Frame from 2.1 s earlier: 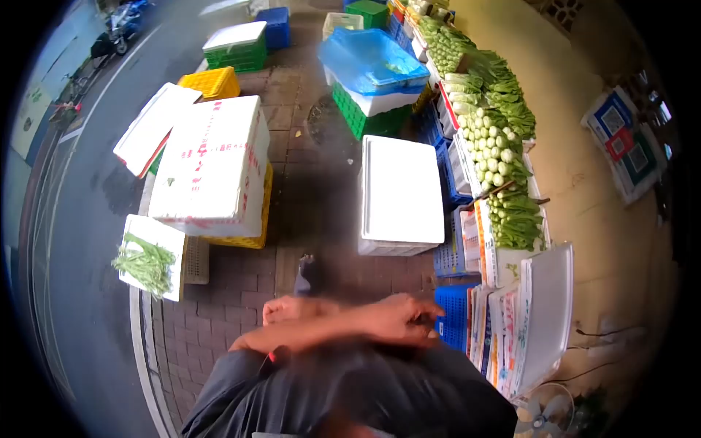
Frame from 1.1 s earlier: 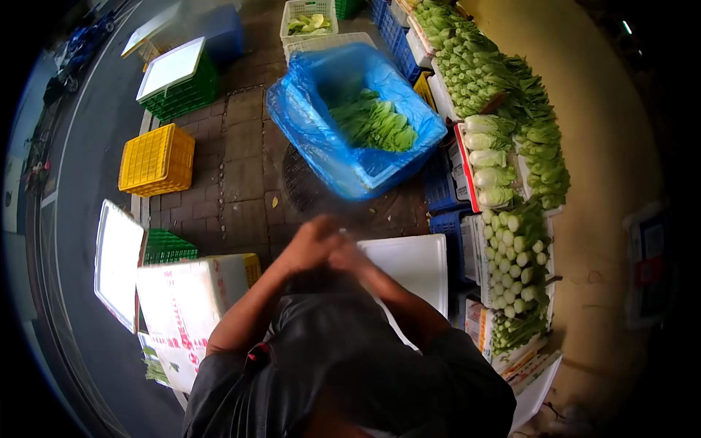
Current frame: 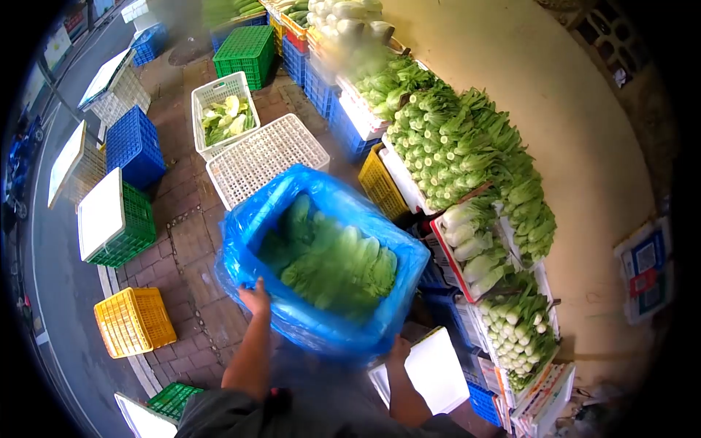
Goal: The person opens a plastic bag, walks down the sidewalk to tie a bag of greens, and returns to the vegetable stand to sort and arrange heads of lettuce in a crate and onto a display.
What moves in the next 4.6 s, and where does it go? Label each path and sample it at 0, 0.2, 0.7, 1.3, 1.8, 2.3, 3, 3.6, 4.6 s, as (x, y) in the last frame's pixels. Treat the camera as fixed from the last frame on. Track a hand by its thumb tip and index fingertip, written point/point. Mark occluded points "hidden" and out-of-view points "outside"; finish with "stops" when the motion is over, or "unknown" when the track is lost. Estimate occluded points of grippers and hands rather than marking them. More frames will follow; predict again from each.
foam box lined with blue plastic: (326, 261) (323, 261) (320, 262) (320, 263) (326, 278) (340, 286) (345, 277) (312, 258) (274, 140)
upturned white plastic crate: (266, 159) (266, 159) (266, 159) (266, 159) (266, 159) (250, 170) (177, 267) (176, 310) (176, 310)
left hand: (261, 278)/(244, 282) (259, 275)/(241, 284) (263, 277)/(253, 280) (207, 262)/(208, 264) (229, 206)/(224, 212) (226, 204)/(222, 213) (165, 327)/(165, 334) (243, 266)/(234, 262) (235, 169)/(223, 172)
right hand: (394, 336)/(391, 340) (379, 333)/(389, 329) (373, 330)/(380, 325) (373, 332)/(384, 328) (374, 332)/(386, 329) (379, 333)/(386, 333) (379, 332)/(381, 335) (372, 325)/(378, 322) (272, 187)/(277, 199)

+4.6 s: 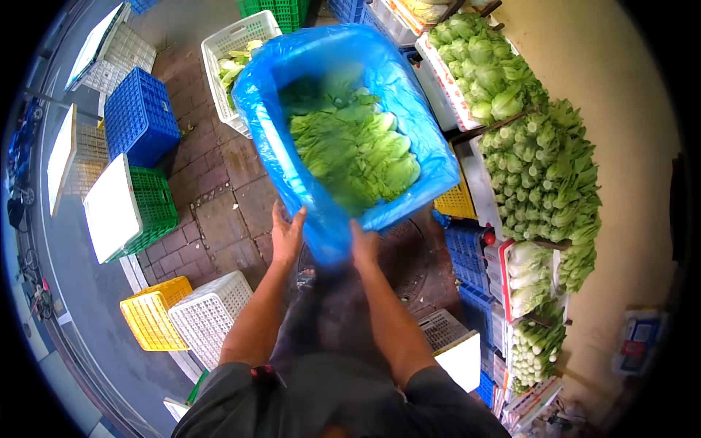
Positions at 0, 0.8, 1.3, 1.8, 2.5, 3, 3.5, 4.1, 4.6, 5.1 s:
foam box lined with blue plastic: (345, 137) (338, 121) (334, 121) (335, 118) (332, 116) (333, 119) stops
left hand: (304, 210)/(280, 201) (271, 208)/(256, 213) (284, 125)/(257, 130) (278, 125)/(261, 130) (277, 127)/(260, 133) (277, 131)/(260, 137) (277, 129)/(261, 135) (277, 128)/(261, 135) (278, 129)/(263, 135) (281, 113)/(246, 116)
right hand: (352, 223)/(356, 235) (437, 200)/(433, 199) (365, 132)/(366, 129) (355, 131)/(357, 130) (336, 84)/(337, 77) (334, 103)/(334, 102) (273, 21)/(272, 18) unknown

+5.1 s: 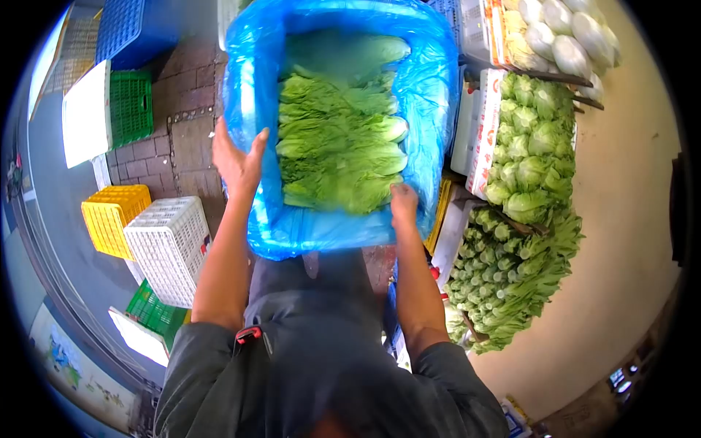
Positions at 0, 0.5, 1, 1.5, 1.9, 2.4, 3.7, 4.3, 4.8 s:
bunch of large lettuce heads: (356, 162) (367, 163) (368, 169) (366, 165) (360, 164) (354, 153) (356, 87) stops
left hand: (265, 132)/(221, 119) (402, 139)/(398, 116) (398, 140)/(396, 120) (395, 139)/(391, 111) (383, 133)/(379, 108) (333, 117)/(315, 99) (295, 206)/(294, 199) (296, 192)/(293, 193) (286, 194)/(287, 191)
right hand: (392, 184)/(395, 183) (387, 185)/(386, 189) (387, 182)/(385, 184) (385, 188)/(386, 193) (382, 189)/(386, 188) (395, 164)/(419, 147) (293, 153)/(288, 145) (279, 151)/(278, 142) (281, 155)/(282, 147)

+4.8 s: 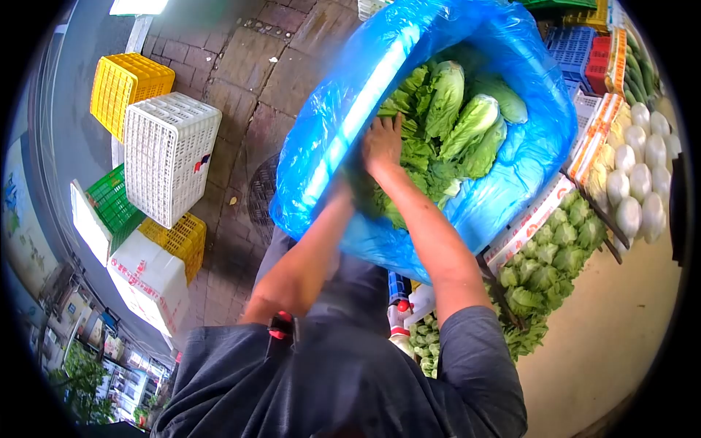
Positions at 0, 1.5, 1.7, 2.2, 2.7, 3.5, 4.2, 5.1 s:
foam box lined with blue plastic: (425, 137) (425, 137) (425, 137) (425, 137) (436, 138) (438, 149) (441, 147) (434, 149)
bunch of leafy lettuce heads: (396, 177) (404, 195) (423, 207) (446, 170) stops
left hand: (333, 171)/(332, 167) (384, 210)/(365, 191) (411, 226)/(391, 204) (454, 163)/(435, 128) (345, 243)/(346, 222) (290, 273)/(289, 263) (274, 223)/(274, 218) (293, 185)/(291, 174)
right hand: (366, 136)/(369, 127) (431, 203)/(444, 190) (450, 218)/(463, 207) (483, 175)/(487, 171) (407, 267)/(414, 254) (468, 190)/(475, 184) (458, 246)/(457, 243) (421, 235)/(429, 237)

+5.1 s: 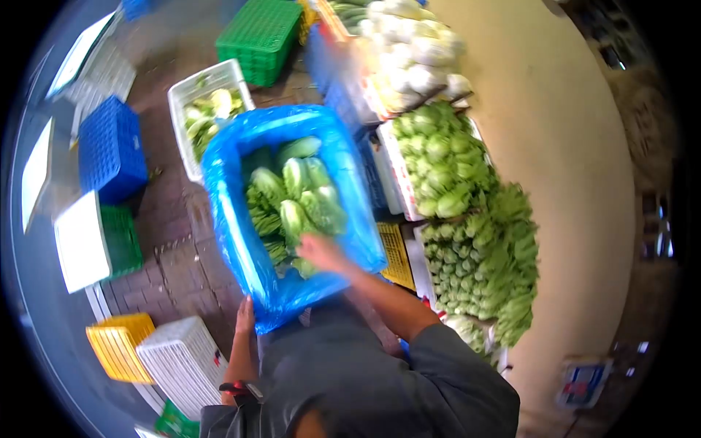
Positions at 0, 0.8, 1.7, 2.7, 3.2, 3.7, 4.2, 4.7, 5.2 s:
left hand: (249, 297)/(249, 296) (249, 345)/(245, 349) (444, 187)/(434, 177) (447, 143)/(428, 132) (436, 148)/(419, 140) (430, 119)/(413, 115) (419, 120)/(410, 118) (442, 146)/(428, 137) (424, 176)/(410, 179)
right hand: (297, 250)/(307, 248) (363, 306)/(366, 301) (463, 200)/(461, 192) (482, 162)/(479, 155) (458, 148)/(463, 143) (457, 115)/(462, 110) (443, 122)/(445, 115) (490, 161)/(495, 159) (486, 159)/(488, 151)

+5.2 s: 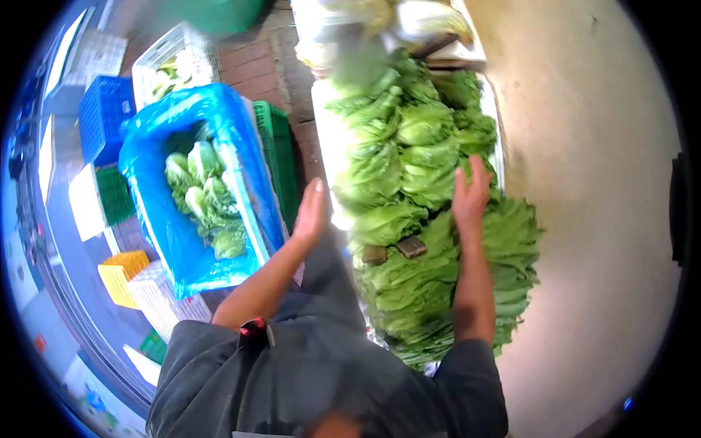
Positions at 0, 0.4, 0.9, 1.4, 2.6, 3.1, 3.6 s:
left hand: (320, 186)/(317, 180) (331, 195)/(320, 184) (239, 293)/(242, 290) (231, 345)/(235, 343) (219, 342)/(218, 334) (185, 334)/(190, 334) (164, 335)/(169, 334)
right hand: (458, 170)/(472, 154) (377, 186)/(393, 161) (283, 313)/(286, 276) (269, 333)/(268, 319) (242, 317)/(250, 302) (211, 315)/(217, 303) (161, 259)/(168, 247)

